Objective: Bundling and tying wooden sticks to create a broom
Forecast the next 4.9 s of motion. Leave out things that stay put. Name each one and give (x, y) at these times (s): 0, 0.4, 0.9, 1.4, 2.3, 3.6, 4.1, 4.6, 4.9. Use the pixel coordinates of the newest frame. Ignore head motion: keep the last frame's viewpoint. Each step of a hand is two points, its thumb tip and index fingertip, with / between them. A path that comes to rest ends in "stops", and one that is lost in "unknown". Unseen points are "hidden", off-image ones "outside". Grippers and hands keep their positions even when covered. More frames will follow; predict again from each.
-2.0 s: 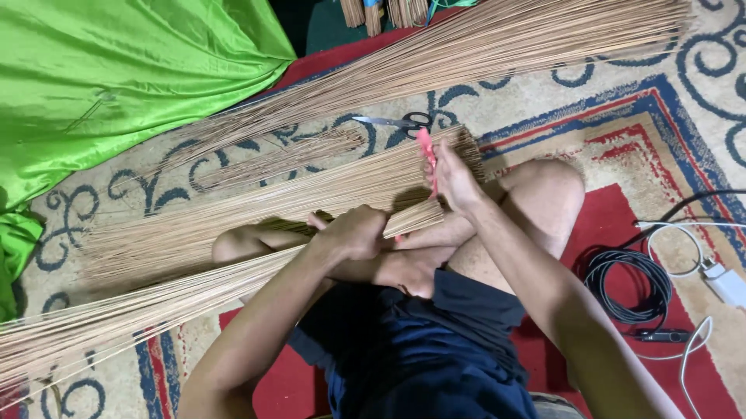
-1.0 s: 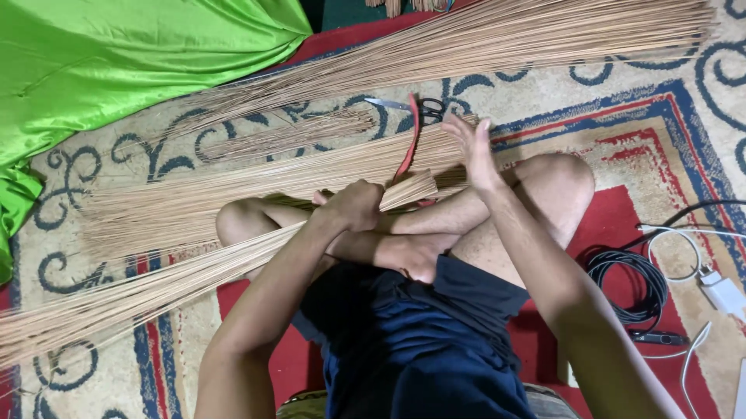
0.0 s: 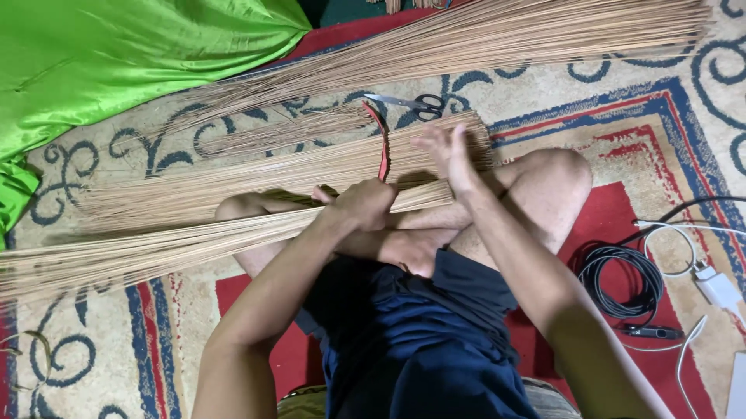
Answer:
bundle of long thin wooden sticks: (216, 240) (210, 240) (207, 235) (212, 257) (221, 250) (187, 292) (203, 271) (229, 254) (234, 252)
red plastic tying strip: (385, 141) (385, 141) (385, 141) (385, 141) (385, 141) (348, 137) (385, 122) (426, 191) (436, 207)
left hand: (380, 216)/(380, 211) (374, 212)/(374, 208) (397, 212)/(390, 194) (414, 216)/(402, 221) (386, 208)/(385, 206) (347, 216)/(339, 212) (354, 198)/(350, 197) (395, 204)/(395, 205) (405, 207)/(403, 205)
right hand: (477, 132)/(425, 127) (458, 130)/(420, 131) (432, 208)/(430, 195) (446, 192)/(438, 177) (454, 164)/(449, 134) (363, 157)/(356, 153) (409, 147)/(413, 135) (418, 196)/(415, 188) (414, 203)/(413, 193)

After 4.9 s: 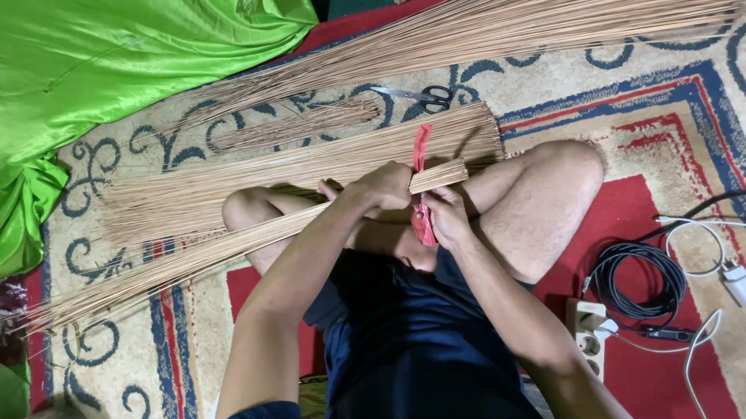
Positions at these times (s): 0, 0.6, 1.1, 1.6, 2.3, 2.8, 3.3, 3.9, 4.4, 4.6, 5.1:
bundle of long thin wooden sticks: (235, 244) (239, 244) (241, 245) (243, 245) (236, 247) (229, 231) (254, 226) (233, 233) (255, 233) (237, 236) (226, 239)
red plastic tying strip: (421, 198) (420, 197) (418, 194) (425, 187) (417, 173) (417, 192) (416, 206) (409, 195) (397, 180) (399, 188) (409, 195)
left hand: (405, 199)/(404, 197) (422, 208)/(416, 182) (423, 206)/(413, 170) (420, 210)/(426, 183) (410, 184)/(412, 160) (411, 220)/(409, 204) (418, 239)/(415, 224) (412, 225)/(397, 211) (416, 200)/(402, 194) (410, 169)/(384, 210) (406, 190)/(393, 199)
right hand: (418, 196)/(417, 186) (416, 190)/(418, 186) (417, 185)/(421, 178) (414, 187)/(418, 180) (454, 204)/(452, 190) (447, 181)/(446, 187) (435, 190)/(435, 188) (418, 194)/(427, 197) (421, 190)/(415, 199) (419, 198)/(410, 204) (420, 211)/(411, 224)

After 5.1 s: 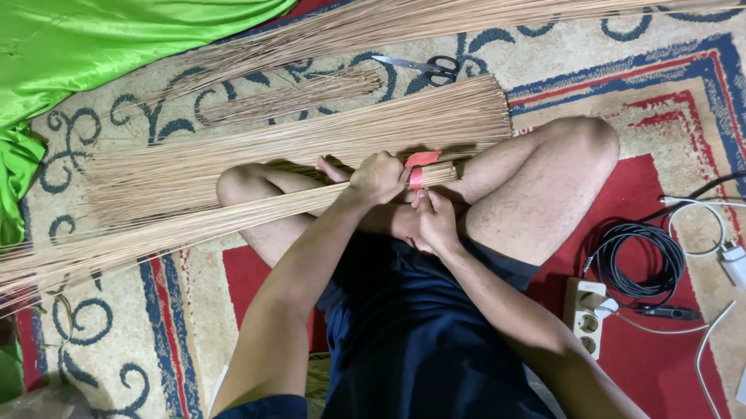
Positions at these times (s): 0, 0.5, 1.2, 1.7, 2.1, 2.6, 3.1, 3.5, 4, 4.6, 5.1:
bundle of long thin wooden sticks: (221, 221) (221, 222) (223, 230) (241, 248) (259, 236) (264, 235) (254, 240) (231, 251) (232, 256) (230, 263) (230, 262)
red plastic tying strip: (416, 177) (410, 169) (423, 164) (434, 177) (423, 161) (414, 155) (419, 156) (431, 174) (425, 170) (421, 163) (427, 169)
left hand: (409, 171)/(395, 179) (401, 160)/(386, 172) (414, 164)/(406, 170) (425, 163)/(416, 174) (416, 144)/(414, 171) (406, 137)/(407, 166) (412, 140)/(411, 172) (430, 177)/(428, 178) (426, 172)/(425, 178) (419, 166)/(417, 173) (411, 168)/(419, 159)
right hand: (422, 192)/(413, 205) (414, 202)/(418, 212) (434, 184)/(418, 181) (445, 198)/(441, 195) (436, 181)/(432, 179) (417, 167)/(414, 158) (436, 184)/(430, 181) (438, 158)/(440, 156) (426, 159)/(425, 153) (424, 170)/(429, 166) (428, 171)/(429, 164)

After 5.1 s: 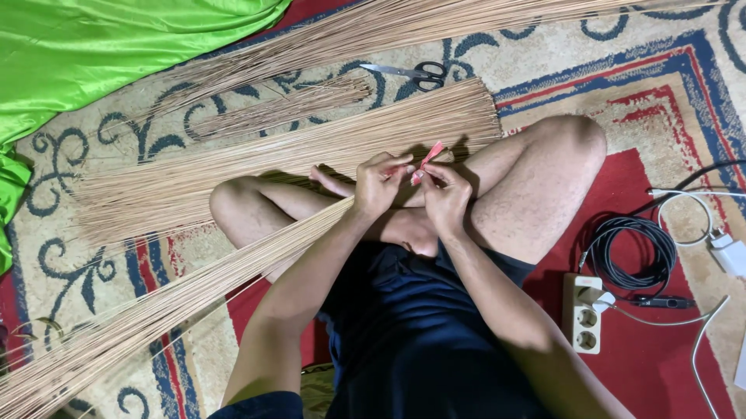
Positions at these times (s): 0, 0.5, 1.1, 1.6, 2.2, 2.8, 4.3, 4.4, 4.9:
bundle of long thin wooden sticks: (227, 274) (226, 276) (223, 280) (227, 279) (227, 274) (225, 277) (212, 281) (207, 280) (206, 278)
red plastic tying strip: (421, 171) (408, 161) (410, 164) (414, 162) (411, 178) stops
left hand: (405, 170)/(413, 161) (412, 166)/(412, 159) (400, 164)/(391, 146) (413, 173)/(414, 166) (409, 178)/(419, 172) (410, 170)/(418, 164) stops
right hand: (422, 172)/(423, 165) (407, 175)/(407, 170) (413, 168)/(410, 163) (417, 164)/(410, 160) (421, 180)/(416, 177) (427, 172)/(427, 163) (419, 173)/(422, 174) stops

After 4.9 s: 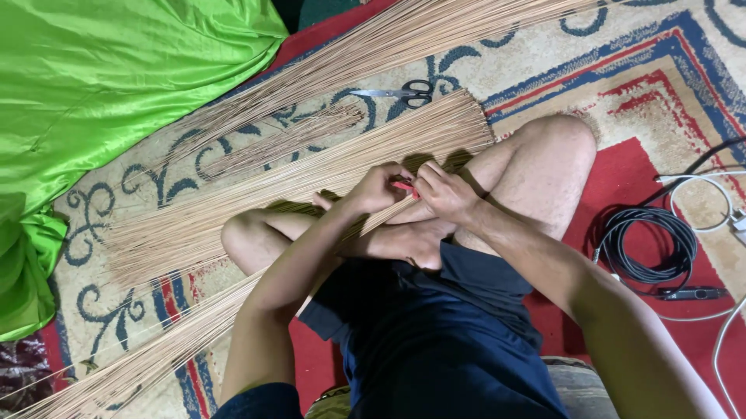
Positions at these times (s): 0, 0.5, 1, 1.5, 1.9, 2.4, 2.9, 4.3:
bundle of long thin wooden sticks: (221, 311) (222, 309) (224, 312) (223, 313) (230, 305) stops
red plastic tying strip: (408, 189) (409, 187) (409, 185) (405, 192) (408, 190) (410, 192) (413, 191) (428, 197)
left hand: (409, 196)/(414, 181) (417, 191)/(420, 171) (421, 198)/(407, 200) (411, 204)/(408, 197) (415, 181)/(421, 155) (412, 184)/(419, 157) (423, 183)/(422, 163) (428, 167)/(414, 179)
right hand: (415, 185)/(423, 188) (417, 185)/(423, 188) (421, 185)/(423, 182) (418, 188)/(412, 181) (425, 184)/(425, 184) (415, 182)/(424, 187) (419, 182)/(427, 187) (432, 208)/(436, 208)

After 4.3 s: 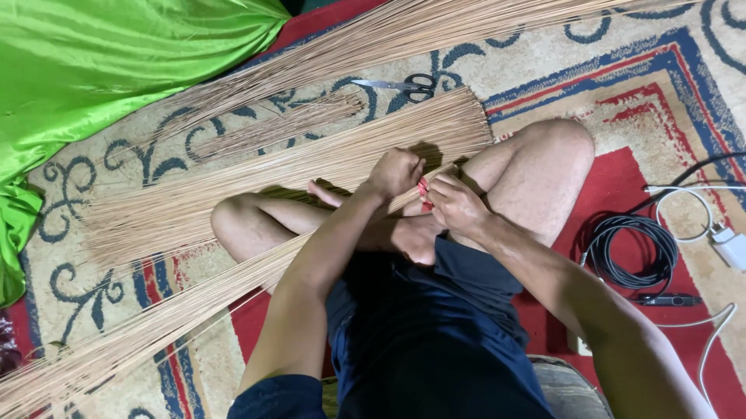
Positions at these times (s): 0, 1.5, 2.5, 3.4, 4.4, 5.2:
red plastic tying strip: (424, 193) (433, 212) (430, 202) (429, 200) (430, 208) (436, 209)
left hand: (426, 163)/(411, 174) (445, 184)/(440, 204) (416, 190)/(410, 196) (430, 193)/(434, 195) (421, 201)/(420, 189) (440, 203)/(434, 186)
right hand: (428, 204)/(432, 205) (429, 214)/(436, 220) (430, 211)/(425, 195) (433, 204)/(436, 194) (436, 199)/(437, 193) (440, 210)/(431, 206)

